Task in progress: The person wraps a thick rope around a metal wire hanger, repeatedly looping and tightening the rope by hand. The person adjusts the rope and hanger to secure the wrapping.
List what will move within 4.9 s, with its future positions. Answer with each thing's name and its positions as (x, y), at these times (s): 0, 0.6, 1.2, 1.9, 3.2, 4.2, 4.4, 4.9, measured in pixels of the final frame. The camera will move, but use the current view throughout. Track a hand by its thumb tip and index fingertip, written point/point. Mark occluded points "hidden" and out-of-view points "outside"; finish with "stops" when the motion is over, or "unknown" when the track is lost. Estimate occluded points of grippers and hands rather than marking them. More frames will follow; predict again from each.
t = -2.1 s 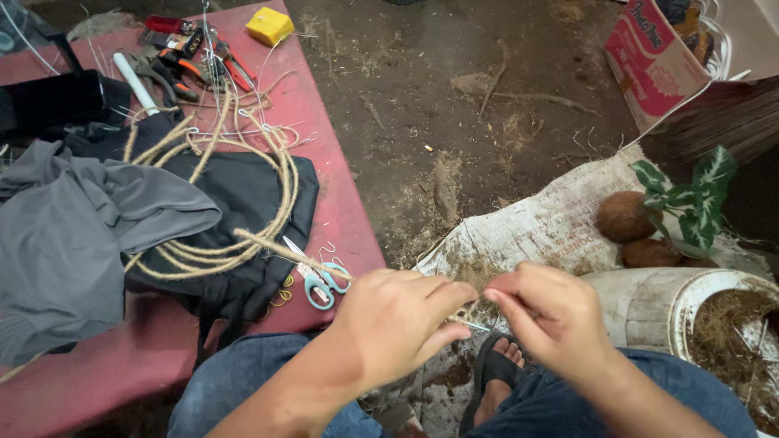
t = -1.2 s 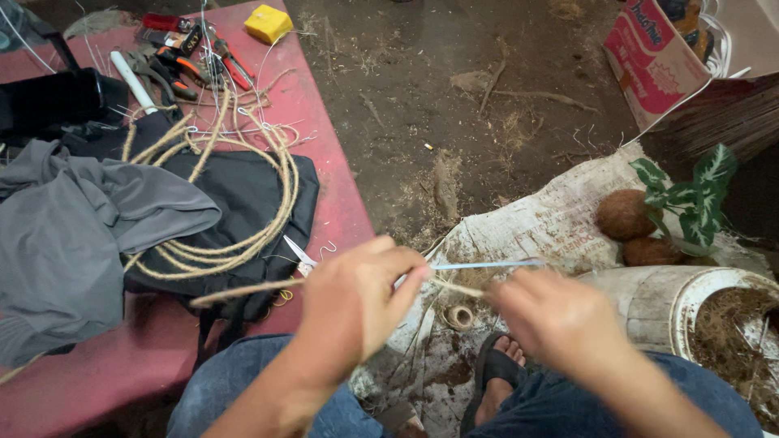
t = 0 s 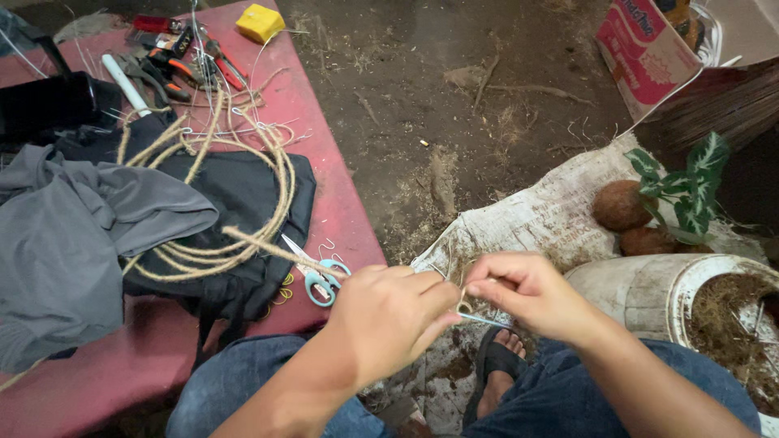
partly rope-wrapped metal wire hanger: (461, 315) (450, 280) (424, 265) (396, 243) (440, 280) (424, 265) (445, 287) (454, 317)
jute rope: (463, 296) (444, 291) (441, 275) (400, 282) (442, 293) (437, 274) (448, 272) (452, 300)
left hand: (457, 322)/(446, 307) (440, 285)/(437, 282) (421, 270)/(416, 276) (390, 254)/(387, 253) (437, 286)/(440, 277) (417, 271)/(413, 268) (438, 292)/(428, 291) (451, 324)/(432, 316)
right hand: (472, 288)/(468, 298) (455, 308)/(448, 296) (480, 304)/(450, 276) (478, 319)/(460, 300) (465, 304)/(447, 286) (452, 330)/(438, 310) (494, 346)/(486, 341) (455, 302)/(464, 311)

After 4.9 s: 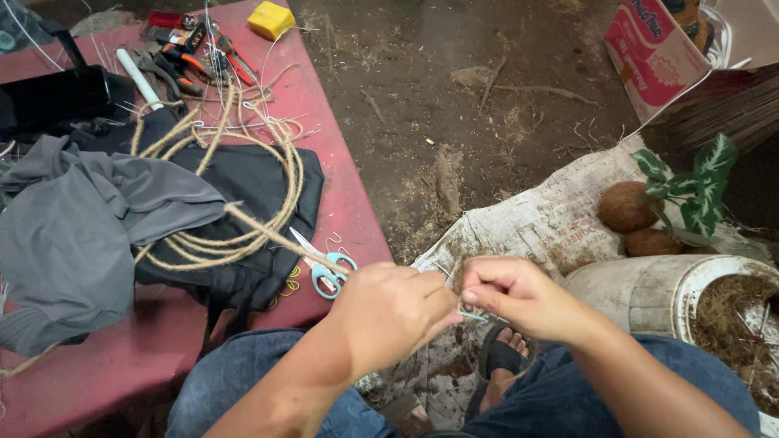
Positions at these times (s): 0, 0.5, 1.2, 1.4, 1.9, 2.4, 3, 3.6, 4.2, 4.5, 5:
partly rope-wrapped metal wire hanger: (461, 313) (453, 293) (419, 260) (403, 249) (421, 274) (458, 322) (445, 303) (404, 257) (455, 307) (455, 325) (449, 295)
jute rope: (459, 297) (450, 300) (463, 263) (468, 257) (462, 286) (461, 306) (451, 304) (461, 261) (460, 296) (451, 306) (446, 302)
left hand: (458, 320)/(440, 312) (447, 295)/(447, 296) (409, 266)/(406, 264) (391, 256)/(385, 255) (415, 280)/(406, 279) (453, 334)/(442, 321) (439, 305)/(436, 303) (398, 261)/(391, 258) (448, 314)/(431, 305) (451, 331)/(433, 322) (444, 298)/(443, 297)
right hand: (462, 299)/(471, 308) (459, 311)/(458, 301) (501, 269)/(501, 261) (530, 259)/(540, 254) (525, 307)/(504, 299) (471, 306)/(472, 311) (457, 320)/(459, 316) (517, 259)/(516, 252) (493, 297)/(481, 282) (455, 310)/(451, 321) (455, 307)/(457, 309)

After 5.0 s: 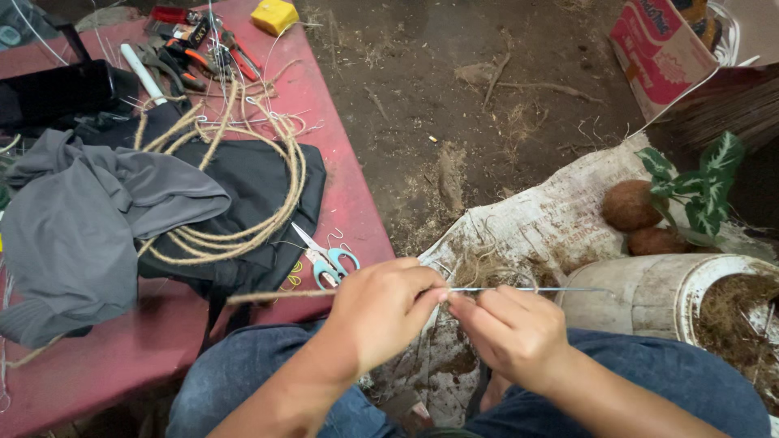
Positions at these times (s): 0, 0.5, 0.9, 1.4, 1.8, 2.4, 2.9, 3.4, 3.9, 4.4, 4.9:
partly rope-wrapped metal wire hanger: (450, 290) (409, 247) (401, 254) (464, 326) (464, 300) (437, 271) (390, 248) (467, 331) (461, 303) (411, 264) (420, 278)
jute rope: (448, 297) (456, 256) (468, 273) (457, 301) (466, 303) (451, 288) (454, 283) (463, 316) (458, 309) (470, 280) (469, 292)
left hand: (445, 293)/(445, 292) (403, 254)/(399, 251) (396, 262)/(387, 263) (459, 332)/(445, 324) (459, 303)/(445, 301) (428, 275)/(418, 274) (385, 253)/(370, 256) (455, 334)/(456, 321) (450, 307)/(444, 303) (408, 271)/(395, 274) (416, 282)/(399, 284)
right hand: (456, 301)/(459, 303) (497, 268)/(501, 259) (519, 270)/(514, 254) (461, 316)/(465, 329) (470, 307)/(485, 307) (487, 303)/(471, 285) (528, 283)/(527, 266) (459, 330)/(454, 350) (463, 328)/(467, 318) (515, 292)/(517, 286) (526, 285)/(548, 287)

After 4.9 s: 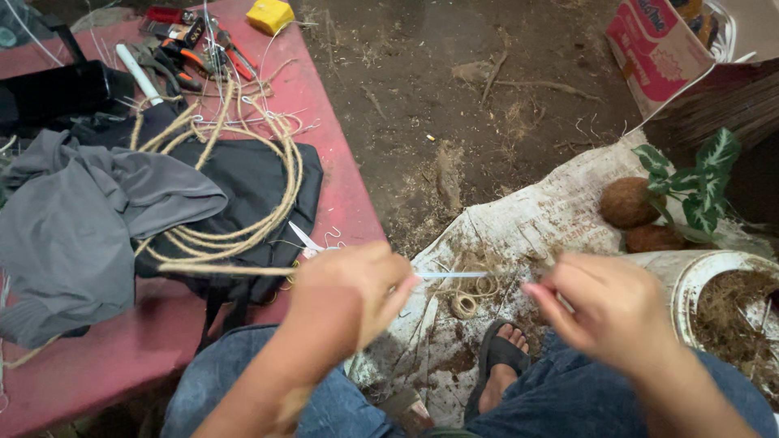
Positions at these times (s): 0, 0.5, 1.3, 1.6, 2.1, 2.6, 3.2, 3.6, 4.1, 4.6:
partly rope-wrapped metal wire hanger: (420, 276) (462, 305) (469, 312) (466, 321) (469, 314) (471, 327) (458, 317) (445, 303) (450, 282) (474, 288)
jute rope: (469, 291) (464, 300) (473, 305) (471, 308) (470, 302) (467, 303) (473, 299) (449, 314) (447, 292) (487, 305)
left hand: (415, 280)/(399, 283) (451, 322)/(447, 301) (454, 317)/(455, 307) (462, 324)/(454, 313) (456, 327)/(449, 316) (450, 331)/(446, 329) (450, 332)/(473, 284) (434, 314)/(437, 300) (444, 287)/(436, 285) (463, 295)/(457, 298)
right hand: (526, 284)/(548, 286) (469, 302)/(476, 310) (474, 311)/(487, 312) (473, 318)/(490, 316) (478, 318)/(497, 314) (494, 308)/(476, 322) (484, 301)/(489, 301) (456, 335)/(455, 324) (465, 312)/(454, 302) (515, 326)/(515, 318)

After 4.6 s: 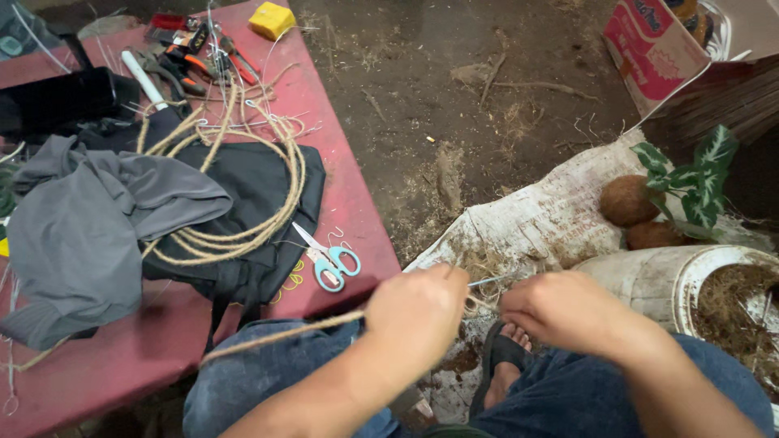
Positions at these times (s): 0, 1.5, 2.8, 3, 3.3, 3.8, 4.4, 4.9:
partly rope-wrapped metal wire hanger: (470, 286) (459, 288) (389, 254) (439, 296) (456, 308) (441, 275) (382, 243) (443, 308)
jute rope: (483, 303) (464, 287) (457, 276) (451, 278) (456, 301) (439, 284) (459, 240) (452, 278)
left hand: (459, 293)/(453, 296) (449, 298)/(439, 292) (387, 267)/(370, 270) (435, 304)/(420, 304) (443, 318)/(433, 320) (433, 280)/(430, 279) (373, 250)/(370, 250) (438, 316)/(428, 310)
right hand: (511, 323)/(511, 316) (476, 294)/(482, 289) (497, 289)/(485, 277) (486, 286)/(471, 272) (453, 308)/(458, 309) (446, 298)/(439, 283) (532, 235)/(532, 229) (495, 288)/(480, 282)

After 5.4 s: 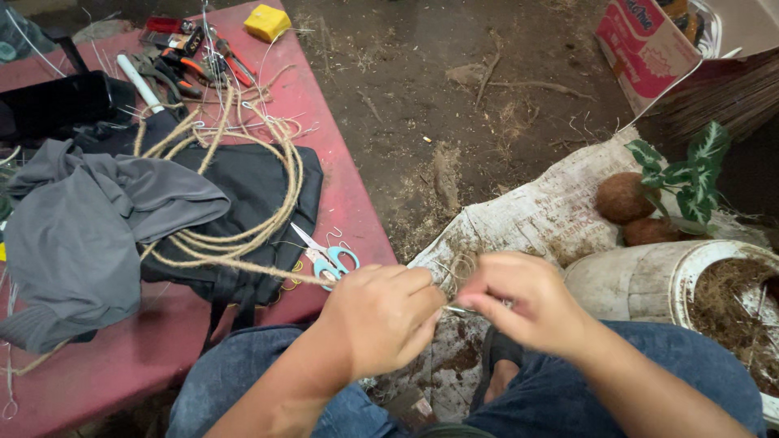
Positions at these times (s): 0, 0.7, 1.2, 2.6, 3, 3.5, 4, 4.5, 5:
partly rope-wrapped metal wire hanger: (447, 307) (444, 286) (370, 236) (444, 302) (443, 300) (435, 255) (441, 262) (411, 264) (412, 289)
jute rope: (456, 286) (448, 294) (464, 249) (451, 301) (451, 295) (430, 261) (438, 269) (468, 280) (450, 310)
left hand: (434, 321)/(434, 311) (442, 290)/(430, 290) (362, 242)/(352, 246) (436, 303)/(440, 301) (438, 302)/(436, 300) (423, 262)/(422, 253) (433, 264)/(429, 261) (402, 271)/(396, 267) (406, 297)/(397, 291)
right hand: (469, 305)/(473, 301) (448, 306)/(443, 297) (559, 262)/(559, 246) (447, 303)/(474, 322) (440, 304)/(463, 319) (460, 291)/(435, 262) (477, 307)/(437, 269) (524, 296)/(519, 280) (546, 241)/(550, 235)

